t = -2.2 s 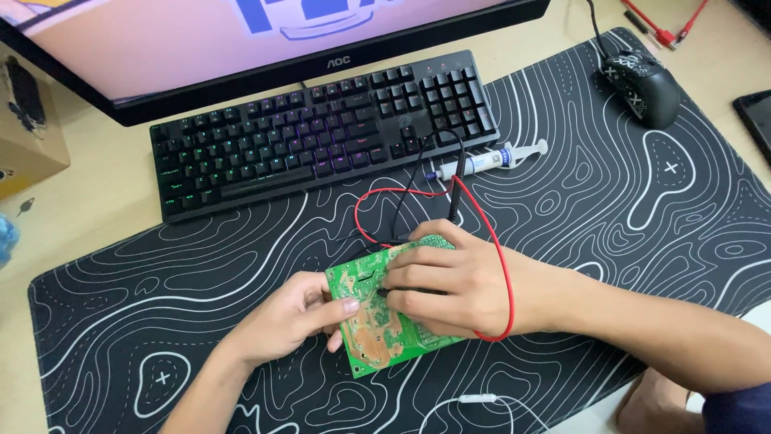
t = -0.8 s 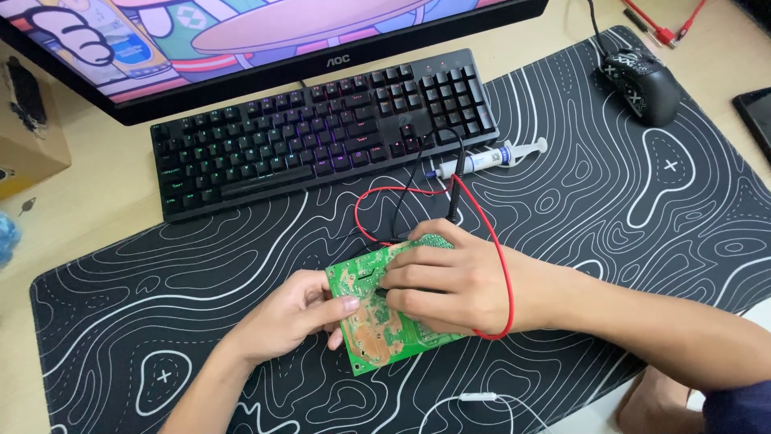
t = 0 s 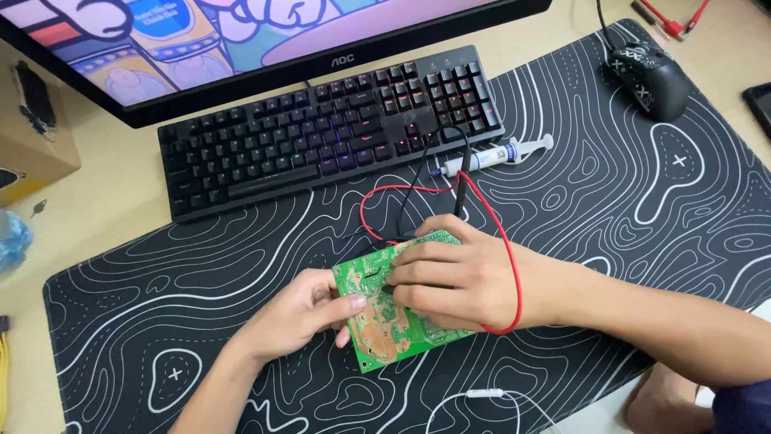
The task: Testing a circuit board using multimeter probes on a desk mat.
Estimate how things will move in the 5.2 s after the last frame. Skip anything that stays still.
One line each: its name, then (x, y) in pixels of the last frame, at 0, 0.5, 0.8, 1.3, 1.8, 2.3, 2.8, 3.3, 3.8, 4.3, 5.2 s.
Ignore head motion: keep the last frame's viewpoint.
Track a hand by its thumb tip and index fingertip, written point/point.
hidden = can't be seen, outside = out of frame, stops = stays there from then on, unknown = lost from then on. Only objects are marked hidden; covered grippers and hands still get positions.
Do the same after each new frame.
red multimeter probe with lead: (434, 303) (435, 306) (436, 306) (448, 298) (467, 286) (482, 281) (496, 279) (505, 274) (512, 273) (514, 276) (498, 296)
right hand: (412, 309)/(397, 297) (411, 315)/(398, 301) (412, 315)/(402, 302) (425, 299)/(409, 289) (444, 298)/(429, 284) (457, 287)/(440, 272) (473, 283)/(468, 276) (482, 273)/(490, 273) (491, 276)/(485, 271) (495, 279)/(490, 276) (476, 302)/(461, 295)

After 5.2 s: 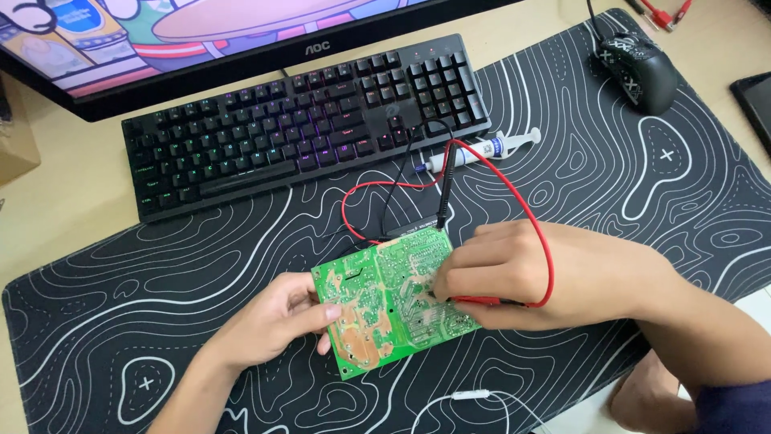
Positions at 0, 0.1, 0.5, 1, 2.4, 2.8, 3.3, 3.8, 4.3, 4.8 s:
red multimeter probe with lead: (479, 300) (476, 303) (463, 306) (461, 309) (442, 324) (433, 338) (423, 341) (390, 296) (400, 313) (368, 334)
right hand: (456, 307)/(441, 299) (452, 308)/(442, 301) (437, 313)/(432, 304) (433, 316)/(424, 302) (416, 335)/(402, 314) (407, 344)/(390, 333) (392, 346)/(380, 331) (348, 309)/(385, 297) (358, 321)/(381, 310) (347, 344)/(333, 326)

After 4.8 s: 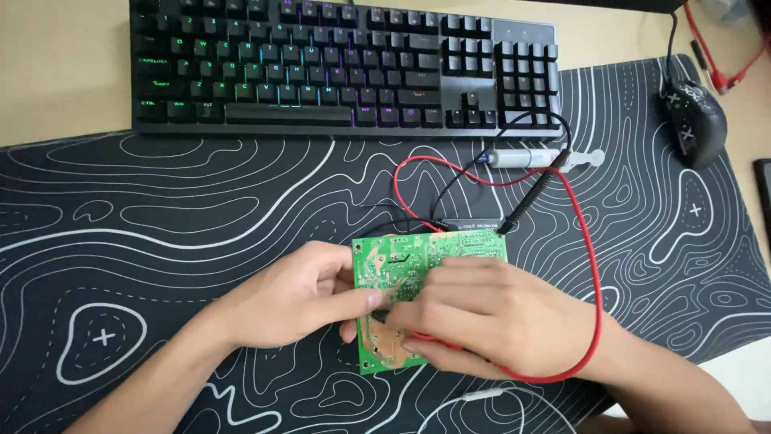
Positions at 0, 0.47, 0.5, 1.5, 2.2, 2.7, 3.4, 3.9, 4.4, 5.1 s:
green circuit board: (431, 299) (427, 306) (426, 306) (393, 299) (433, 297) stops
red multimeter probe with lead: (437, 341) (434, 331) (434, 328) (434, 319) (430, 311) (425, 310) (430, 312) stops
left hand: (384, 300)/(381, 311) (375, 296)/(375, 317) (375, 296)/(372, 319) (334, 282)/(359, 290) (373, 279)/(366, 298) (371, 280)/(381, 301) (368, 282)/(385, 299) (368, 280)/(379, 305) (367, 279)/(371, 306) (368, 285)/(389, 303)
right hand: (413, 348)/(390, 322) (413, 334)/(392, 302) (414, 334)/(395, 300) (420, 323)/(409, 289) (411, 320)/(391, 283) (413, 313)/(391, 282) (417, 317)/(399, 285) stops

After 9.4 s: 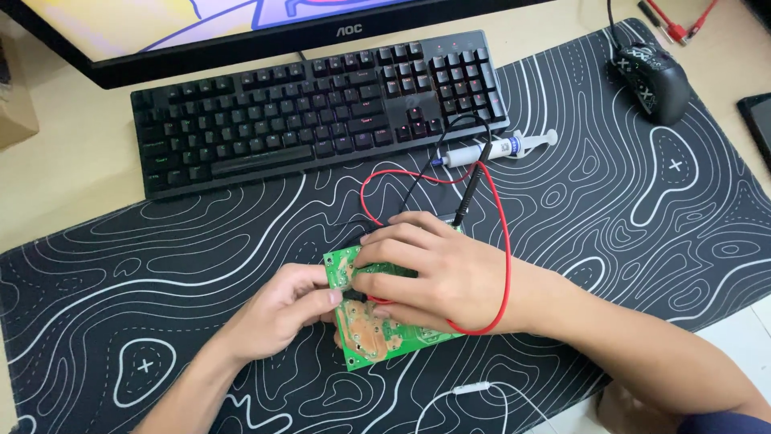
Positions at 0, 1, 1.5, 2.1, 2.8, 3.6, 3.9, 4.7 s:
left hand: (345, 293)/(364, 309) (345, 301)/(366, 312) (347, 299)/(366, 310) (351, 297)/(364, 314) (340, 293)/(356, 312) (346, 292)/(366, 305) (339, 294)/(345, 313) (335, 296)/(332, 317)

